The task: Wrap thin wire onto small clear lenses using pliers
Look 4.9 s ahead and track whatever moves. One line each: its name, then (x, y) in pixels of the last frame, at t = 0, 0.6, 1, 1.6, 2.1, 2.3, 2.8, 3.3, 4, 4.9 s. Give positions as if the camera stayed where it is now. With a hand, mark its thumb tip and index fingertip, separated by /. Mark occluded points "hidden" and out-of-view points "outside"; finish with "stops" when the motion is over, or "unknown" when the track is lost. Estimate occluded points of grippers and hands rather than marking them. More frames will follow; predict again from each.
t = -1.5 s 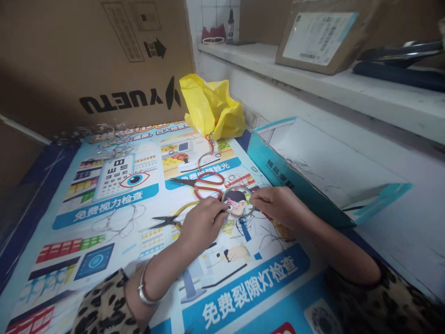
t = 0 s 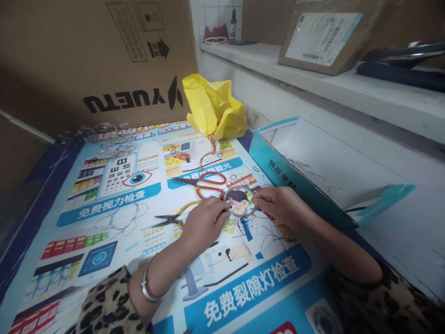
thin silver wire: (232, 212) (234, 212) (237, 210) (237, 210) (210, 190) (213, 190) (217, 197) (224, 204) (231, 206) (227, 207)
left hand: (226, 213)/(231, 209) (230, 213)/(234, 203) (231, 214)/(235, 201) (233, 213)/(241, 203) (204, 185)/(208, 191) (211, 189)/(213, 194) (214, 193)/(217, 195) (221, 199)/(221, 203) (229, 206)/(227, 215) (226, 203)/(223, 210)
right hand: (255, 198)/(258, 208) (254, 200)/(259, 207) (252, 199)/(257, 204) (241, 208)/(247, 217) (242, 197)/(240, 200) (233, 202)/(232, 201) (235, 203)/(235, 203) (236, 196)/(238, 201) (236, 197)/(237, 204) (232, 200)/(229, 205)

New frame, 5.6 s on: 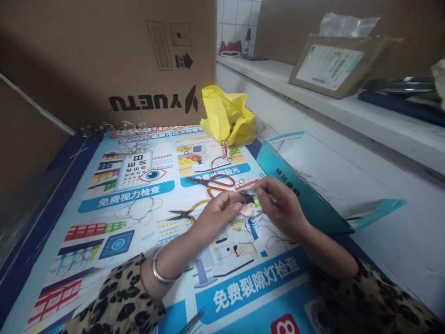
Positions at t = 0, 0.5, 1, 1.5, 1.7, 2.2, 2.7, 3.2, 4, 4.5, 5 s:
thin silver wire: (243, 204) (235, 200) (237, 203) (236, 203) (235, 204) (236, 204) (238, 206) (243, 207) (242, 207) stops
left hand: (244, 205)/(245, 204) (234, 198)/(231, 206) (237, 201)/(234, 208) (235, 199)/(231, 206) (235, 199)/(231, 206) (235, 200)/(231, 207) (236, 201)/(233, 208) (242, 207)/(241, 216) (242, 206)/(240, 216) stops
right hand: (258, 191)/(254, 195) (249, 197)/(248, 202) (247, 202)/(248, 205) (247, 202)/(249, 204) (245, 202)/(247, 204) (243, 203)/(243, 204) (246, 196)/(246, 200) (249, 199)/(249, 204) (248, 200)/(248, 204) stops

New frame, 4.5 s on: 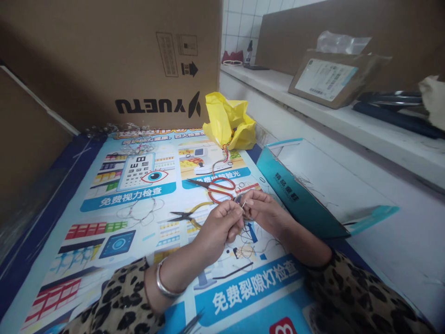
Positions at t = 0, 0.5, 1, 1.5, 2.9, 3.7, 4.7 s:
left hand: (241, 208)/(240, 218) (241, 206)/(239, 217) (241, 207)/(239, 217) (238, 204)/(237, 214) (236, 204)/(234, 208) (240, 205)/(237, 211) (244, 211)/(242, 217)

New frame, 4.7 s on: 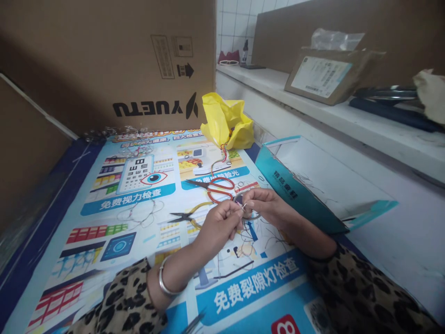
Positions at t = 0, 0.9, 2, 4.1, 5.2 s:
thin silver wire: (243, 207) (243, 208) (239, 207) (222, 196) (242, 206)
left hand: (243, 210)/(241, 216) (243, 208)/(243, 218) (239, 206)/(237, 209) (221, 193)/(220, 199) (240, 208)/(239, 214)
right hand: (248, 203)/(249, 207) (247, 204)/(248, 209) (243, 208)/(244, 210) (231, 253)/(233, 258) (252, 195)/(255, 203)

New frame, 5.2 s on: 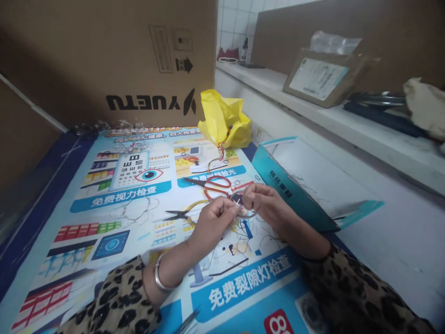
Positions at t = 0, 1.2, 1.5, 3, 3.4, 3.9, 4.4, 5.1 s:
thin silver wire: (239, 204) (240, 208) (241, 208) (240, 206) (241, 205) (238, 202) (231, 200) (236, 204)
left hand: (237, 207)/(237, 212) (241, 210)/(240, 217) (241, 210)/(241, 214) (240, 208)/(241, 213) (243, 208)/(240, 218) (238, 205)/(238, 212) (231, 199)/(231, 203) (235, 203)/(236, 207)
right hand: (249, 194)/(252, 201) (246, 203)/(246, 207) (245, 202)/(245, 207) (244, 202)/(244, 204) (246, 204)/(249, 207) (243, 197)/(243, 201) (242, 204)/(244, 207) (242, 201)/(245, 205)

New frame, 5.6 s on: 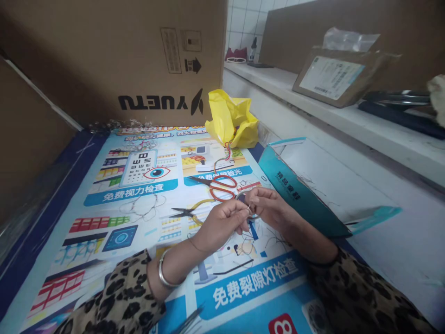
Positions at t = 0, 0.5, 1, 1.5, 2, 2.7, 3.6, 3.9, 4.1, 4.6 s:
thin silver wire: (249, 210) (248, 209) (247, 209) (246, 208) (244, 207) (246, 208) (236, 200) (239, 203) (243, 205) (245, 208)
left hand: (249, 211)/(250, 217) (248, 209)/(248, 216) (248, 208)/(248, 214) (246, 208)/(249, 211) (245, 207)/(247, 213) (246, 207)/(244, 214) (236, 200)/(236, 203) (239, 203)/(240, 206) (242, 205)/(243, 208) (246, 207)/(244, 211)

